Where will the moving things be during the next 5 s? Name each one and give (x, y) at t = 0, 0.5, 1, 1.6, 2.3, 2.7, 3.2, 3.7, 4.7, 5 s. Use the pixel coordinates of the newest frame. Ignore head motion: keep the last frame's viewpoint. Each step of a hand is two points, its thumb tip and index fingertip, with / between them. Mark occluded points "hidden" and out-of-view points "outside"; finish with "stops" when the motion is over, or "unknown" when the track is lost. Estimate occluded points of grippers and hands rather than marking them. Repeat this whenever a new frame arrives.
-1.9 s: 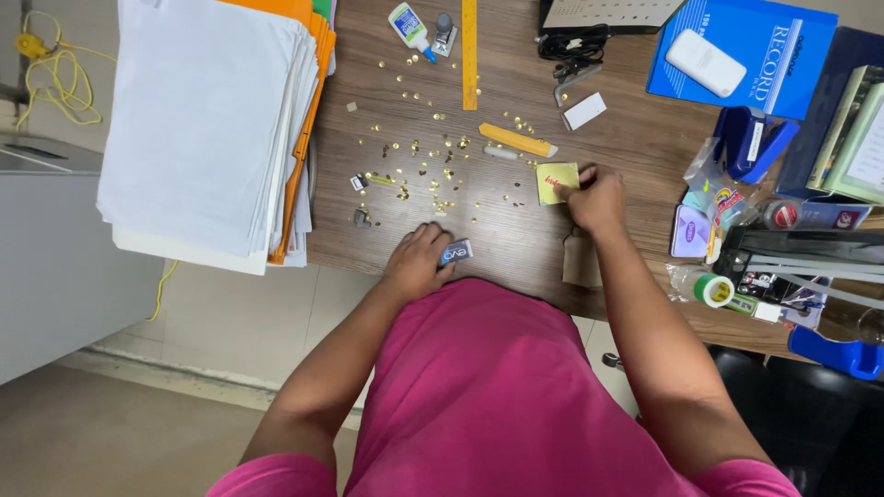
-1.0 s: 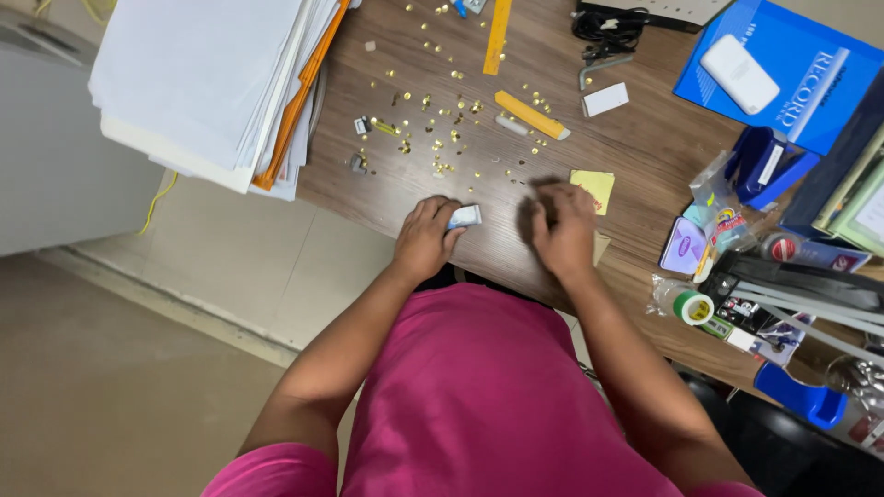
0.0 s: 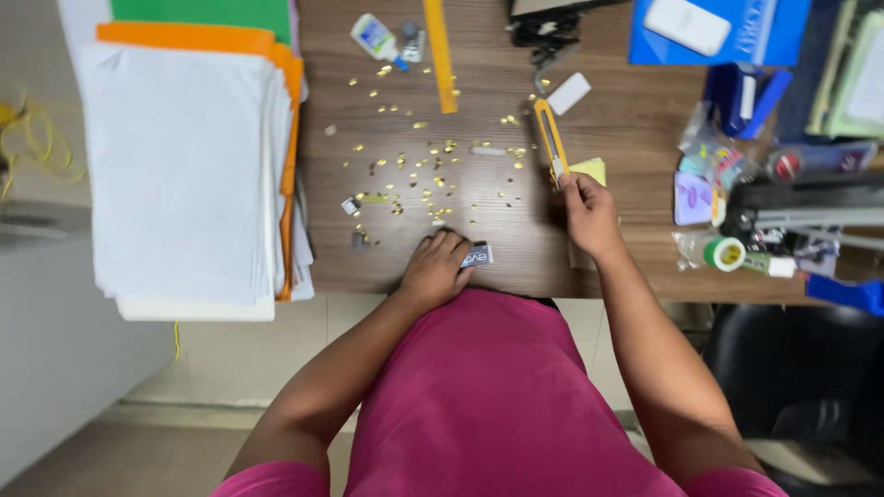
orange utility knife: (551, 141) (650, 186) (660, 186) stops
small blue thumbtack box: (477, 255) (498, 261) (519, 263) (500, 272) (479, 267) (479, 258) (520, 278) (671, 314) (711, 309) (704, 308)
grey binder clip: (359, 239) (359, 239) (359, 239) (359, 239) (350, 253) (436, 254) (550, 255) (670, 256) hidden hidden
black and white binder clip: (351, 206) (351, 206) (351, 206) (351, 206) (351, 206) (377, 202) (410, 197) (693, 260) hidden hidden
left hand: (473, 271)/(470, 246) (491, 275)/(494, 252) (515, 276)/(517, 255) (419, 276)/(398, 269) (354, 258)/(338, 248) (357, 218)/(339, 210) (412, 184)/(417, 187) (704, 248)/(710, 251) (806, 284)/(801, 251) (753, 293)/(755, 275)
right hand: (563, 179)/(557, 191) (645, 221)/(639, 219) (572, 259)/(582, 238) (523, 271)/(525, 260) (474, 281)/(489, 255) (475, 271)/(494, 252) (512, 292)/(528, 276) (660, 326)/(668, 314) (700, 323)/(700, 299) (697, 324)/(697, 307)

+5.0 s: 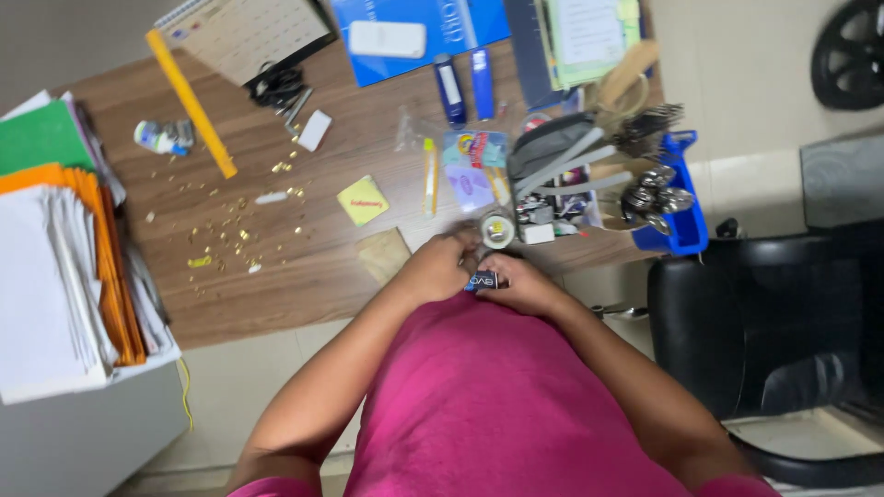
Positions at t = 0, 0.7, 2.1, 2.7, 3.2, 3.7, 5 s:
small blue thumbtack box: (485, 280) (314, 268) (245, 288) (246, 287) (247, 292) (245, 283) (237, 274)
left hand: (469, 254)/(479, 236) (308, 269)/(313, 269) (248, 298)/(233, 276) (250, 301)/(233, 273) (248, 304)/(233, 276) (244, 296)/(234, 274) (237, 286)/(226, 265)
right hand: (479, 298)/(478, 281) (306, 283)/(294, 258) (276, 260)/(276, 256) (278, 242)/(274, 237) (261, 239)/(264, 225) (270, 240)/(273, 237) (277, 216)/(280, 211)

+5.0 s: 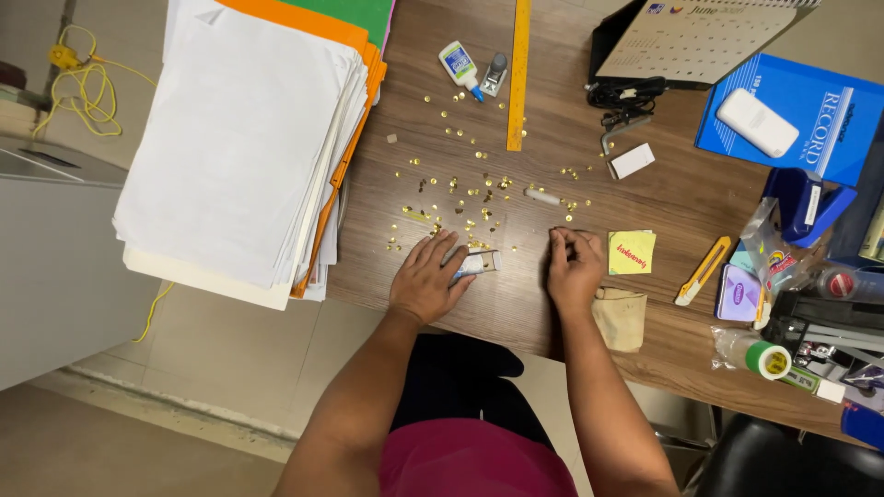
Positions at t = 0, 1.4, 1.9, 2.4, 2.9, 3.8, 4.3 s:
right hand: (554, 235)/(560, 232) (589, 216)/(598, 203) (591, 202)/(593, 203) (483, 267)/(485, 259) (495, 233)/(498, 220) (487, 256)/(489, 252) (479, 239)/(487, 224)

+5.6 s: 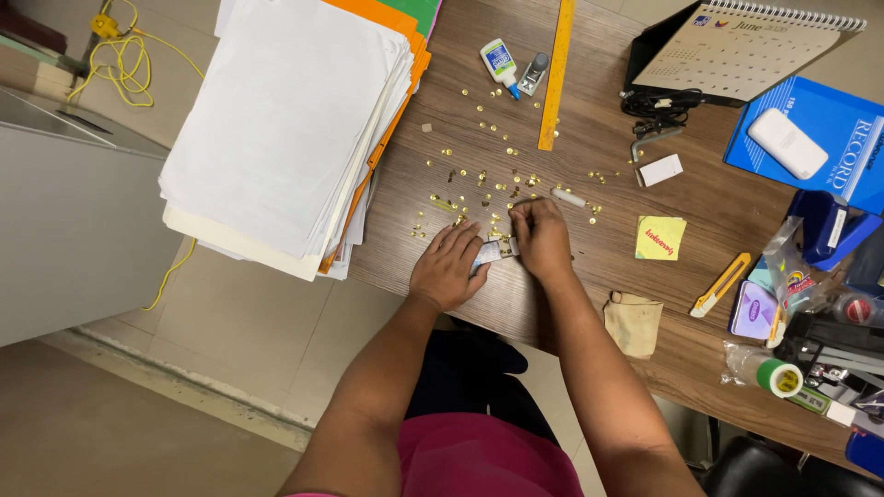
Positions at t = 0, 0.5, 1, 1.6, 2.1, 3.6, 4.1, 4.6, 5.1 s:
right hand: (514, 214)/(519, 214) (519, 231)/(520, 228) (526, 220)/(531, 208) (513, 194)/(516, 191) (523, 195)/(528, 195) (525, 223)/(527, 212) (518, 228)/(521, 213) (523, 242)/(523, 237) (510, 239)/(515, 232)

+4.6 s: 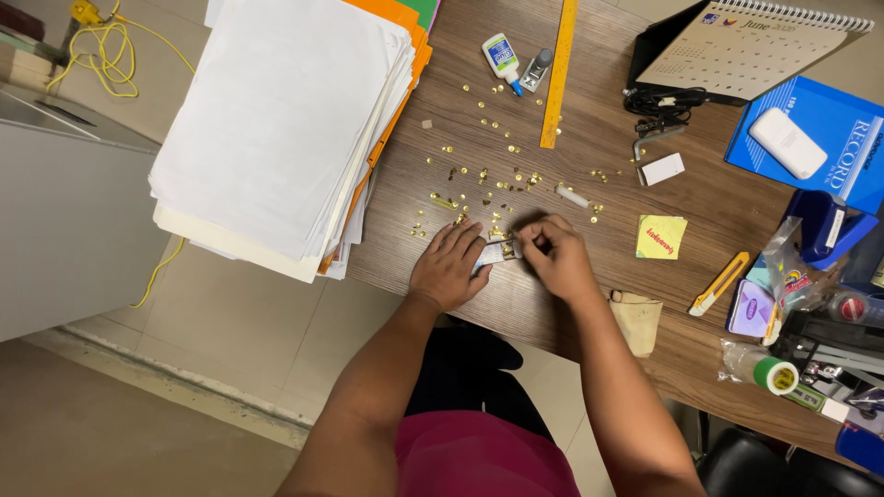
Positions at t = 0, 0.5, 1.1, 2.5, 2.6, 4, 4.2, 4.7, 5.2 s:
right hand: (523, 241)/(524, 236) (511, 238)/(516, 230) (519, 231)/(524, 221) (605, 203)/(609, 206) (606, 201)/(612, 199) (536, 242)/(537, 237) (517, 256)/(516, 247) (582, 213)/(588, 208) (538, 244)/(539, 240)

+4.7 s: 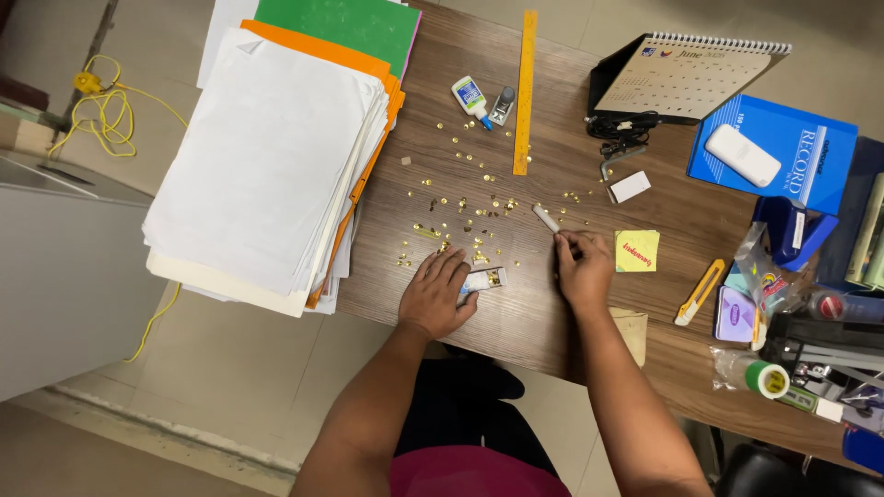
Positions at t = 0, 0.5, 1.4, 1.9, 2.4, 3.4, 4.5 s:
right hand: (557, 236)/(563, 231) (517, 269)/(518, 265) (509, 272)/(513, 268) (498, 256)/(502, 251) (502, 277)/(506, 274) (493, 272)/(499, 269) (521, 268)/(526, 247)

